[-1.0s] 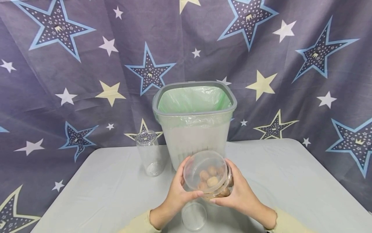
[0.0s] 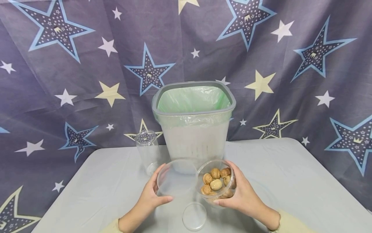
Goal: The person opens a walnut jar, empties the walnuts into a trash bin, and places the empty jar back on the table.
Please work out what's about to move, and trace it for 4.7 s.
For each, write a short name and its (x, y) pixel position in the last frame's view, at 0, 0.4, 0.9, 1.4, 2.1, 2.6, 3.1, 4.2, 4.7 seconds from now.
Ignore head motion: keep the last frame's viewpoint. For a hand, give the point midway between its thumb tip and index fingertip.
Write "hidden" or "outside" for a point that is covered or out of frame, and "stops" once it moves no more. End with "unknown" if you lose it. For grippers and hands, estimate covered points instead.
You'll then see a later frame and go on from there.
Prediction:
clear round plastic jar: (216, 181) (217, 182) (217, 181) (218, 180) (226, 174) (236, 170) (244, 165) (260, 129) (264, 114)
large clear round lid: (177, 179) (170, 181) (163, 184) (163, 189) (166, 193) stops
bunch of brown walnuts: (217, 182) (218, 182) (219, 183) (219, 181) (227, 175) (237, 170) (243, 164) (260, 130) (264, 115)
left hand: (166, 179) (158, 180) (152, 181) (153, 184) (154, 186) (155, 178) (154, 158) (150, 106) (157, 101)
right hand: (215, 179) (216, 180) (216, 180) (217, 178) (226, 173) (236, 168) (243, 161) (261, 126) (266, 110)

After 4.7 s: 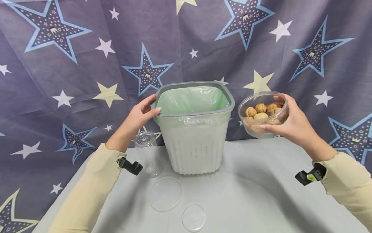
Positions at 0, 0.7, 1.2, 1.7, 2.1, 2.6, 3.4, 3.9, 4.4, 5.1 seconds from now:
clear round plastic jar: (263, 114) (259, 96) (253, 86) (247, 76) (242, 73) (240, 74) (238, 74) (235, 74) stops
bunch of brown walnuts: (263, 115) (259, 99) (254, 87) (248, 77) (244, 75) (243, 77) (241, 77) (238, 76) (234, 77) (233, 77)
right hand: (265, 111) (260, 93) (254, 84) (248, 76) (241, 75) (240, 76) (237, 76) (235, 76) stops

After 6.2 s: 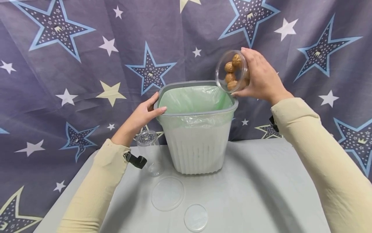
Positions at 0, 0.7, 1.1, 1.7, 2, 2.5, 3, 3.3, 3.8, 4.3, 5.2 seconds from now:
clear round plastic jar: (233, 72) (234, 72) (235, 73) (233, 73) (233, 73) (230, 73) (228, 73) (226, 73) (225, 74) (225, 74) (222, 75)
bunch of brown walnuts: (235, 72) (235, 73) (235, 76) (233, 80) (233, 82) (229, 82) (225, 82) (223, 82) (225, 83) stops

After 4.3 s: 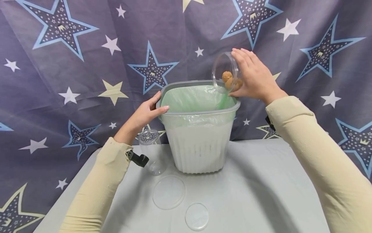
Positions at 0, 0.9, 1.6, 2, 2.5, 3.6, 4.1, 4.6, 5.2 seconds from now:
clear round plastic jar: (227, 74) (225, 75) (219, 79) (221, 77) (222, 77) (221, 76) (221, 77) (225, 74) (225, 72)
bunch of brown walnuts: (231, 82) (229, 82) (220, 88) (223, 88) (223, 87) (223, 85) stops
right hand: (228, 76) (226, 78) (221, 82) (223, 80) (224, 79) (223, 79) (223, 79) (225, 78) (228, 76)

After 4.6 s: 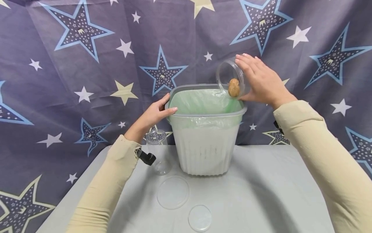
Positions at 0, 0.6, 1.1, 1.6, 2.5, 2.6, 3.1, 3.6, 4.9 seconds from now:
clear round plastic jar: (233, 78) (233, 76) (233, 79) (228, 82) (232, 76) (230, 78) (252, 73) (272, 80) (269, 151)
right hand: (233, 82) (236, 80) (236, 82) (232, 85) (234, 82) (234, 83) (254, 79) (271, 86) (270, 153)

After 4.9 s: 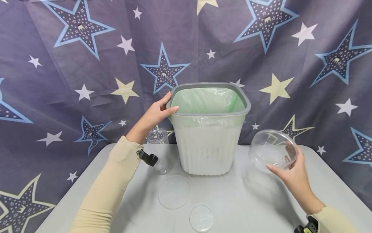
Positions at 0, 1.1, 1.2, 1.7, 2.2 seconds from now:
clear round plastic jar: (273, 151) (254, 190) (254, 191) (257, 195) (257, 195)
right hand: (274, 153) (257, 184) (257, 185) (261, 190) (261, 191)

